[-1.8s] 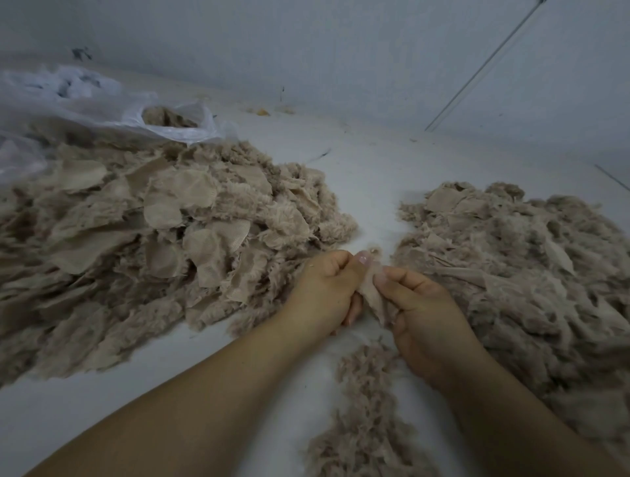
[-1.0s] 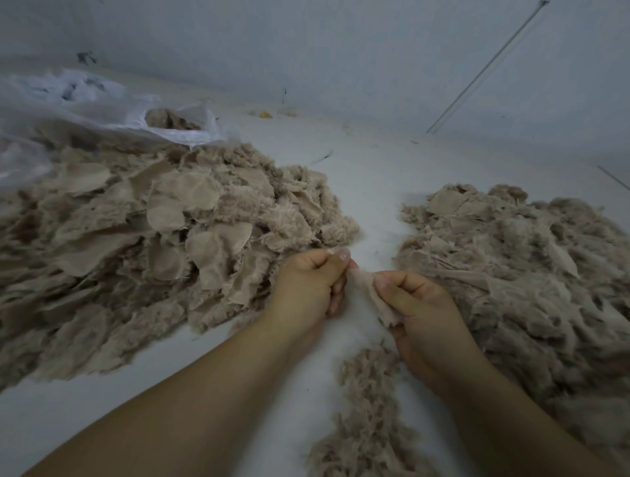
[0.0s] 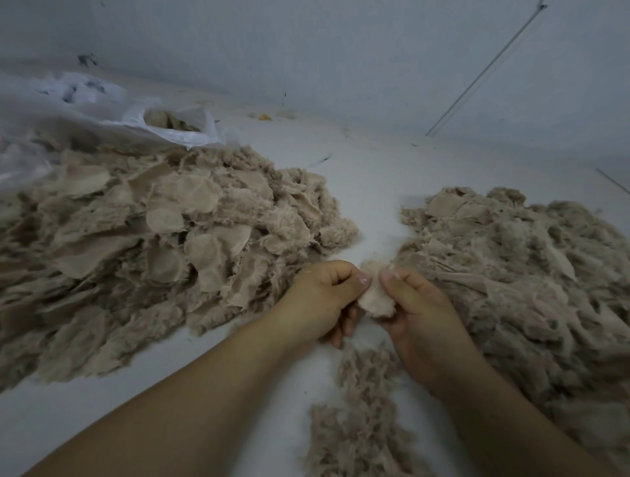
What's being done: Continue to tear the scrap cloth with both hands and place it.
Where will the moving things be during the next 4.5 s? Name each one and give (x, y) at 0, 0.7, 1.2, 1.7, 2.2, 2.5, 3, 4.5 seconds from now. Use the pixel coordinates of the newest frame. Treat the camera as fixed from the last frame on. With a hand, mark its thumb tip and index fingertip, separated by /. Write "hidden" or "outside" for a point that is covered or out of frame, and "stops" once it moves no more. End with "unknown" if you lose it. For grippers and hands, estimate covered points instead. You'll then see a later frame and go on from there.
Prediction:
beige furry cloth scrap: hidden hidden hidden hidden hidden hidden (380, 324) (394, 306)
left hand: (364, 274)/(362, 301) (301, 218)/(308, 207) (386, 294)/(400, 276) (432, 291)/(448, 274) (410, 309)/(432, 288) (406, 339)/(411, 336) (366, 320)/(372, 315) (389, 300)/(397, 303)
right hand: (377, 273)/(363, 278) (413, 267)/(388, 277) (431, 266)/(411, 283) (458, 269)/(436, 282) (459, 276)/(426, 268) (464, 291)/(424, 289) (446, 287)/(412, 280) (383, 292)/(374, 275)

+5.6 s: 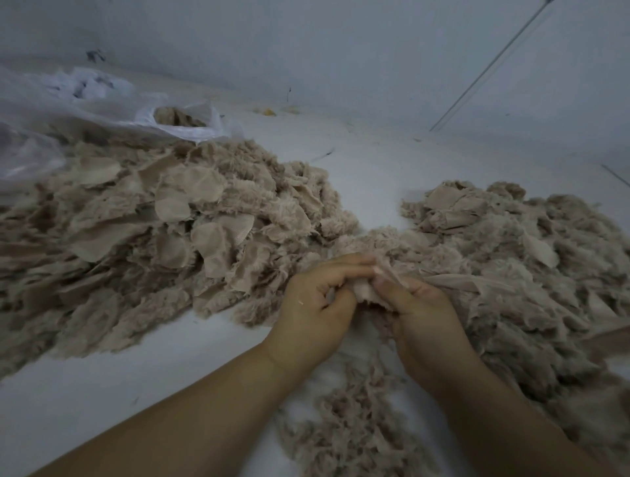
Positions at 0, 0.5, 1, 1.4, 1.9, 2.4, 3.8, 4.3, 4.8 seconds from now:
beige furry cloth scrap: (370, 288) (367, 291) (376, 291) (379, 294) (378, 289) (352, 254) hidden hidden hidden
left hand: (350, 284)/(375, 267) (351, 267)/(359, 276) (360, 271)/(354, 289) (332, 252)/(342, 281) (372, 311)/(364, 329) (341, 255)/(349, 277) (344, 290)/(361, 269) (352, 284)/(350, 261) (356, 281)/(367, 269)
right hand: (381, 270)/(359, 272) (380, 269)/(357, 274) (380, 266)/(354, 294) (381, 269)/(359, 289) (391, 263)/(362, 278) (403, 257)/(366, 273) (406, 264)/(392, 253) (402, 266)/(388, 255) (395, 261)/(379, 253)

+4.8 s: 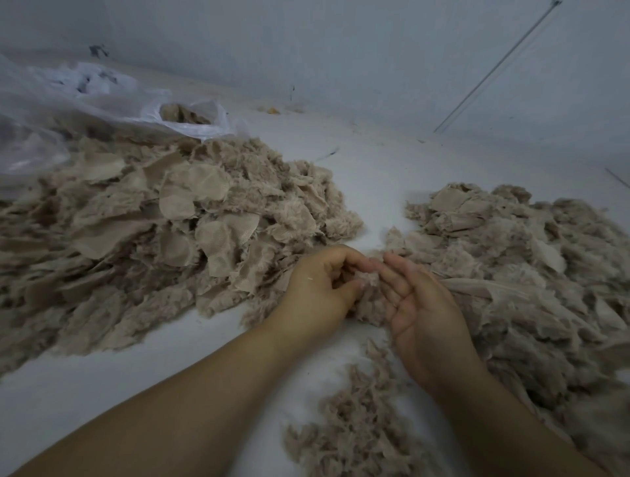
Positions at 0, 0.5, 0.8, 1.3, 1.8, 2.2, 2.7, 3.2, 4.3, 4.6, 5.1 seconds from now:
beige furry cloth scrap: hidden hidden (354, 294) (351, 297) (354, 292) (342, 284) (351, 301) (352, 299) (365, 286) (373, 282) (376, 279)
left hand: (361, 282)/(373, 270) (314, 260)/(329, 261) (338, 287)/(360, 252) (339, 278)/(336, 284) (351, 257)/(341, 292) (356, 293)/(360, 270) (351, 256)/(355, 271) (359, 270)/(358, 275) (330, 249)/(333, 269) (365, 271)/(344, 297) (361, 304)/(358, 303)
right hand: (401, 262)/(384, 255) (405, 267)/(386, 259) (403, 269)/(384, 264) (396, 266)/(369, 267) (392, 265)/(367, 266) (391, 268)/(367, 267) (363, 279)/(351, 274) (374, 271)/(355, 271) (387, 269)/(363, 269) (396, 264)/(362, 268) (405, 259)/(363, 261)

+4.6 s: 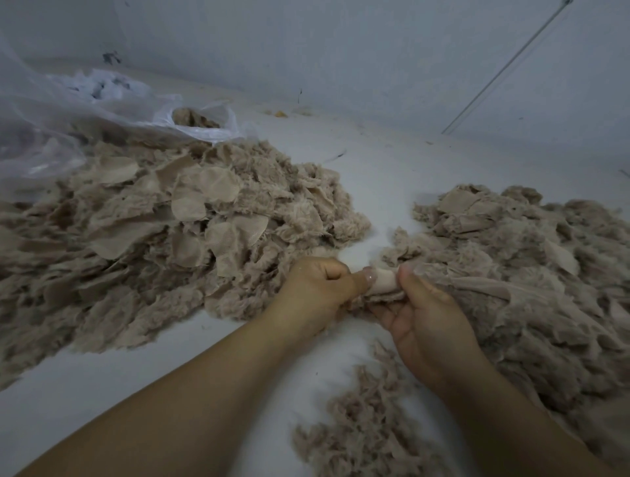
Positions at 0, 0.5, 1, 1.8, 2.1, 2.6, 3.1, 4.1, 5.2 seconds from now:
beige furry cloth scrap: (382, 283) (384, 281) (391, 280) (299, 202) hidden hidden hidden hidden hidden
beige furry cloth scrap: hidden hidden hidden (346, 293) (362, 298) (362, 301) (366, 290) (384, 282) (387, 292)
left hand: (373, 272)/(353, 298) (369, 305)/(366, 304) (386, 328)/(377, 326) (310, 231)/(323, 236) (361, 261)/(375, 258) (360, 291)/(380, 266) (350, 261)/(355, 273) (370, 263)/(351, 297) (384, 307)/(375, 324)
right hand: (404, 265)/(370, 269) (413, 260)/(372, 262) (417, 262)/(376, 260) (420, 258)/(371, 265) (373, 283)/(360, 276) (377, 286)/(371, 294) (383, 274)/(366, 283) (404, 268)/(374, 271) (397, 267)/(366, 284)

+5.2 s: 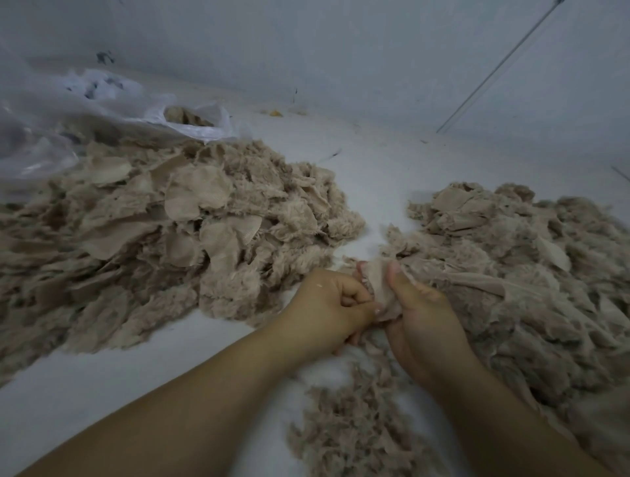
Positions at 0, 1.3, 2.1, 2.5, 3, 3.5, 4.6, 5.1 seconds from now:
beige furry cloth scrap: (380, 289) (248, 192) stops
beige furry cloth scrap: hidden (353, 285) (377, 279) (377, 275) (385, 272) (381, 271) (367, 287) (374, 276)
left hand: (378, 304)/(369, 321) (349, 269)/(351, 283) (346, 257)/(365, 265) (351, 285)/(363, 274) (352, 281)/(361, 281) (393, 300)/(377, 312) (362, 261)/(357, 290) (368, 306)/(335, 324)
right hand: (390, 265)/(360, 282) (406, 259)/(368, 266) (354, 288)/(351, 286) (380, 270)/(360, 266) (397, 266)/(372, 262) (395, 265)/(369, 263) (375, 274)/(365, 295) (387, 272)/(368, 275)

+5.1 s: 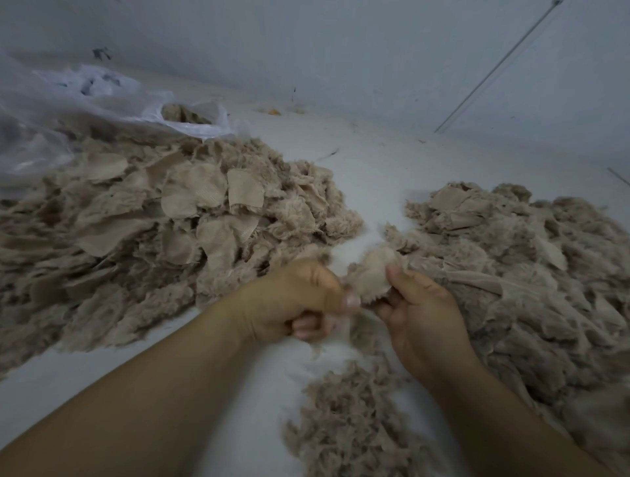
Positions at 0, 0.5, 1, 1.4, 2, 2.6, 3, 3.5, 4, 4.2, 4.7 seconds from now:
beige furry cloth scrap: (371, 274) (320, 226) (286, 219) hidden hidden hidden hidden hidden hidden hidden hidden
beige furry cloth scrap: hidden (354, 285) (356, 277) (356, 274) (361, 268) (365, 295) (354, 292) (359, 285) (364, 283) (292, 193) hidden
left hand: (365, 303)/(332, 322) (320, 233)/(329, 244) (361, 276)/(358, 266) (342, 257)/(351, 268) (347, 249)/(357, 262) (359, 264)/(372, 280) (357, 270)/(342, 247) (347, 250)/(347, 261) (354, 263)/(350, 285) (313, 229)/(309, 216) (354, 276)/(358, 281)
right hand: (384, 270)/(366, 273) (398, 260)/(377, 270) (394, 264)/(378, 267) (397, 267)/(381, 262) (366, 276)/(350, 278) (376, 258)/(350, 263) (354, 284)/(351, 295) (370, 272)/(352, 269) (387, 266)/(369, 268) (398, 264)/(381, 273) (399, 265)/(378, 263)

